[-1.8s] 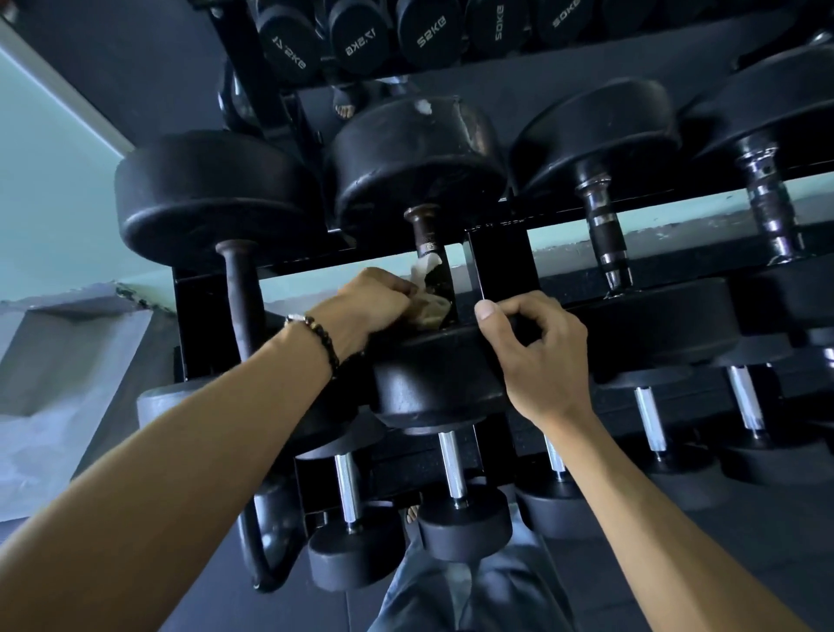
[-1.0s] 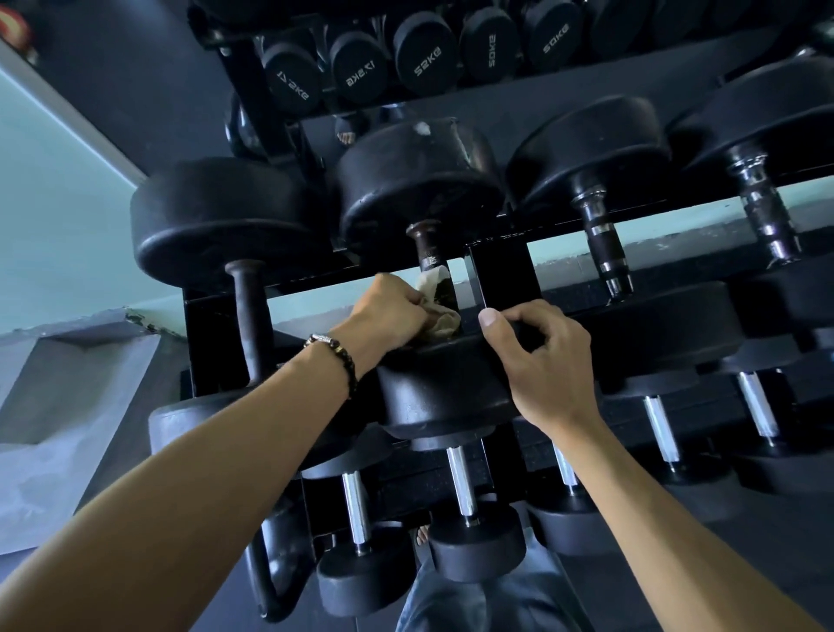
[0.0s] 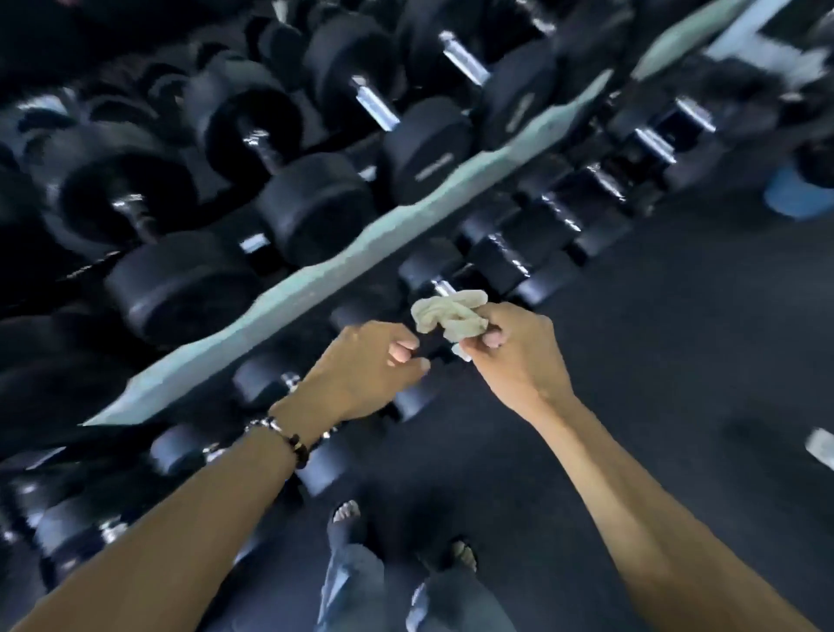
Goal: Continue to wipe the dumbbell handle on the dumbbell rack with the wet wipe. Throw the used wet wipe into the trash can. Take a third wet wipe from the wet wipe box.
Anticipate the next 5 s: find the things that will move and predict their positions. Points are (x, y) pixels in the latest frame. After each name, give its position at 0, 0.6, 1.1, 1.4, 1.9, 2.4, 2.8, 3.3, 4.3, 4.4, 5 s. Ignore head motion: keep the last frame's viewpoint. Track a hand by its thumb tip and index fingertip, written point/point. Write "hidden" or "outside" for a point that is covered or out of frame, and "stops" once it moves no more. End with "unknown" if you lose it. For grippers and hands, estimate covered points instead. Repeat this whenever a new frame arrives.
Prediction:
crumpled stained wet wipe: (450, 314) (693, 294) (800, 244) outside outside outside (833, 154) (833, 154) hidden hidden hidden
left hand: (426, 360)/(420, 347) (743, 271)/(718, 264) outside outside outside outside outside outside outside outside outside
right hand: (467, 335)/(466, 343) (802, 253)/(815, 262) outside outside outside outside outside outside outside outside outside

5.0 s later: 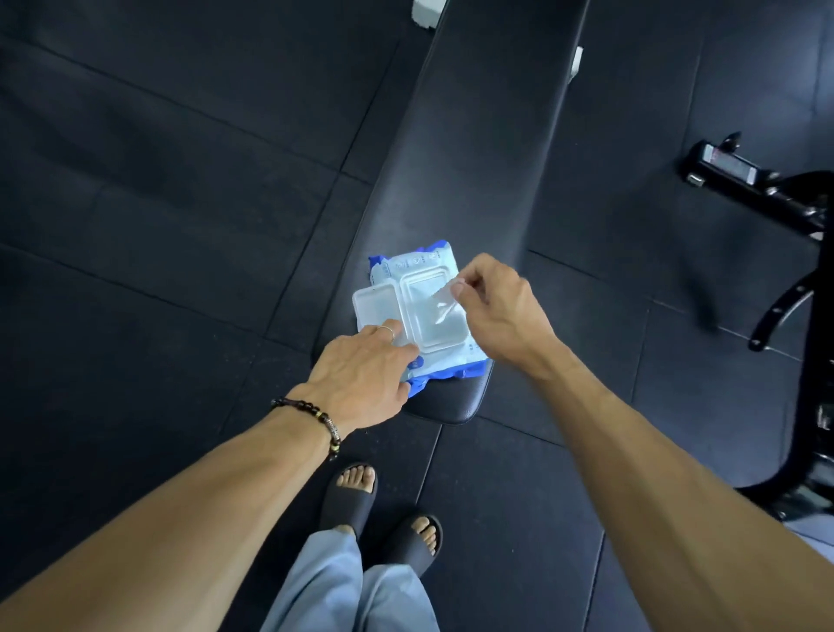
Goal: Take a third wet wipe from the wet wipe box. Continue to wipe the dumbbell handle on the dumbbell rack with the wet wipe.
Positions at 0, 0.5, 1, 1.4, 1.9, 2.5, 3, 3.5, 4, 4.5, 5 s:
white wet wipe: (444, 301) (476, 320) (691, 412) outside hidden hidden hidden hidden hidden hidden hidden
left hand: (411, 372)/(414, 344) (420, 370)/(418, 341) (747, 434)/(639, 396) outside unknown
right hand: (458, 281)/(458, 292) (505, 286)/(492, 293) (671, 331)/(659, 350) outside outside unknown

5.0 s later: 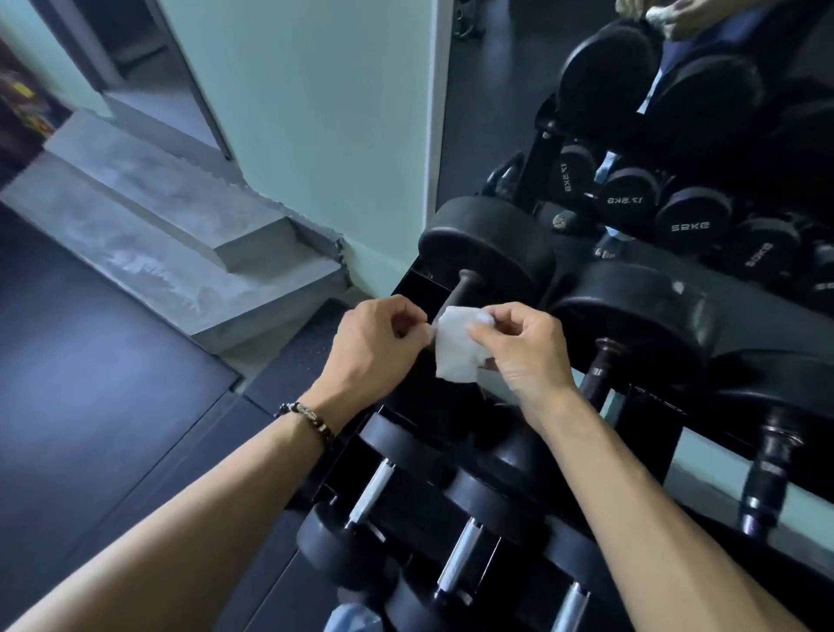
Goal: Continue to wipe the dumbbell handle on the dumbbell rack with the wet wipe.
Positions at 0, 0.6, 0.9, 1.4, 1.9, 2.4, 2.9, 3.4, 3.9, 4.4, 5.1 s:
white wet wipe: (460, 343) (459, 294) (465, 283) (441, 311) (440, 320) (440, 317) (455, 289) (454, 286) (454, 287) (442, 318) (472, 283)
left hand: (427, 328)/(425, 327) (422, 316)/(407, 316) (419, 314)/(407, 316) (419, 312)/(408, 317) (408, 311)/(402, 318) stops
right hand: (472, 321)/(470, 322) (469, 307)/(455, 300) (485, 300)/(464, 286) (477, 326)/(442, 312) (465, 355)/(431, 336) (472, 339)/(436, 325) (486, 314)/(446, 299) (483, 307)/(450, 295) (472, 302)/(450, 294) (464, 349)/(427, 340) (458, 330)/(461, 277)

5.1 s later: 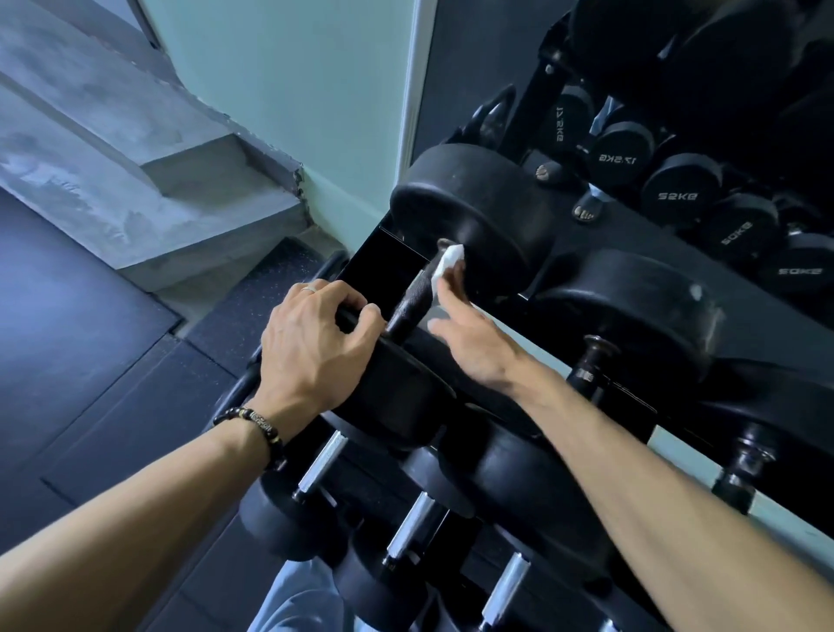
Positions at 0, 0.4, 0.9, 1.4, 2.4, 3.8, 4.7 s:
white wet wipe: (450, 266) (437, 291) (414, 321) (427, 304) (413, 322) (424, 266) (427, 293)
left hand: (370, 303)/(366, 311) (369, 304)/(366, 311) (369, 304)/(368, 313) (353, 289)/(366, 284) (352, 288)/(361, 289) stops
right hand: (428, 322)/(436, 256) (433, 248)/(411, 277) (431, 253)/(382, 341) (449, 282)/(431, 300) (404, 339)/(407, 332) (409, 283)/(426, 304) (442, 265)/(417, 292)

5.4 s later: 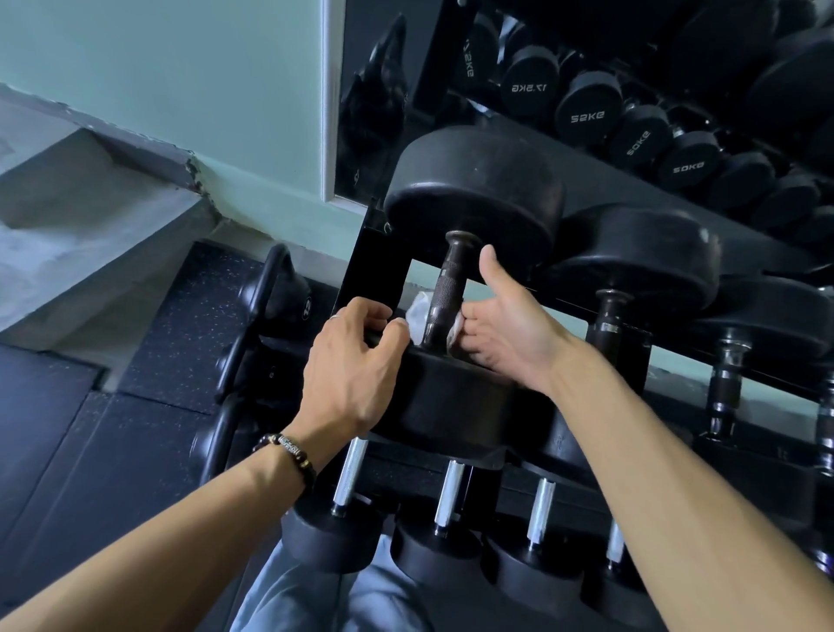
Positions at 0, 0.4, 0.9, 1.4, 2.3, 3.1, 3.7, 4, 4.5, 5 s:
white wet wipe: (427, 319) (427, 293) (425, 318) (428, 265) (437, 263) (414, 295) (443, 285) (452, 267) (439, 300) (454, 261)
left hand: (399, 316)/(396, 315) (401, 316)/(397, 315) (397, 315)/(396, 315) (397, 315)/(397, 316) (399, 317)/(398, 315) (419, 289)/(418, 294) (460, 279)/(442, 310) (462, 259)/(445, 294) (453, 281)/(423, 310) (464, 253)/(446, 278)
right hand: (473, 250)/(430, 335) (461, 245)/(423, 291) (457, 342)/(442, 304) (458, 305)/(466, 276) (471, 284)/(453, 257) (474, 312)/(470, 289) (479, 325)/(468, 316) (482, 324)/(470, 316) (480, 334)/(465, 323) (477, 342)/(463, 332)

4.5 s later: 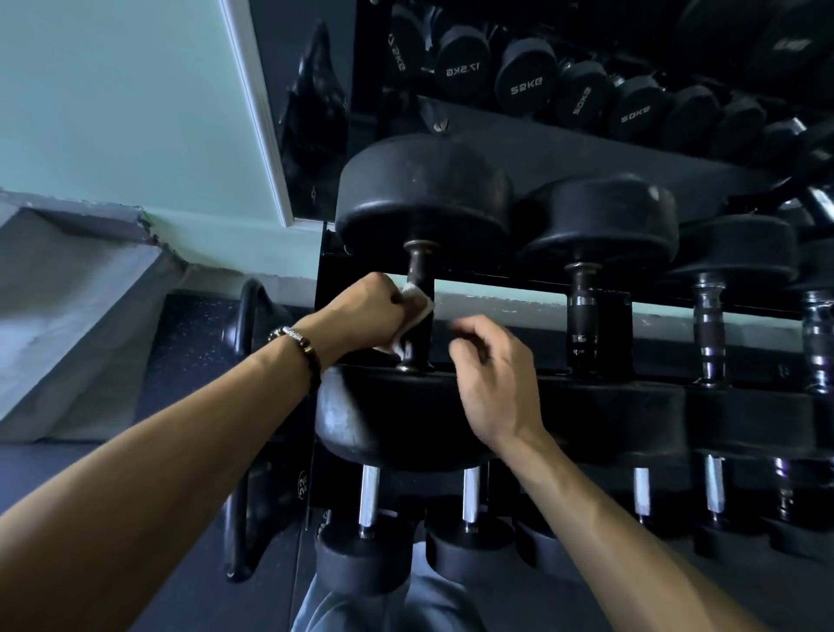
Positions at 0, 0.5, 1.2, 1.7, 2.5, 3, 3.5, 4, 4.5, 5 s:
white wet wipe: (412, 314) (418, 272) (419, 289) (420, 269) (410, 321) (416, 338) (429, 292) (432, 276) (405, 322) (319, 358)
left hand: (421, 292)/(398, 327) (426, 262)/(413, 291) (417, 284)/(394, 317) (417, 265)/(395, 290) (418, 330)/(404, 338) (424, 348)/(421, 338) (434, 294)/(434, 294) (436, 277)/(444, 286) (420, 330)/(408, 342) (330, 359)/(328, 362)
right hand: (456, 342)/(441, 332) (454, 353)/(441, 342) (455, 352)/(438, 349) (457, 352)/(439, 359) (454, 353)/(441, 372) (458, 354)/(444, 375) (460, 356)/(443, 370) (464, 353)/(444, 367) (465, 353)/(443, 367) (442, 354)/(429, 360)

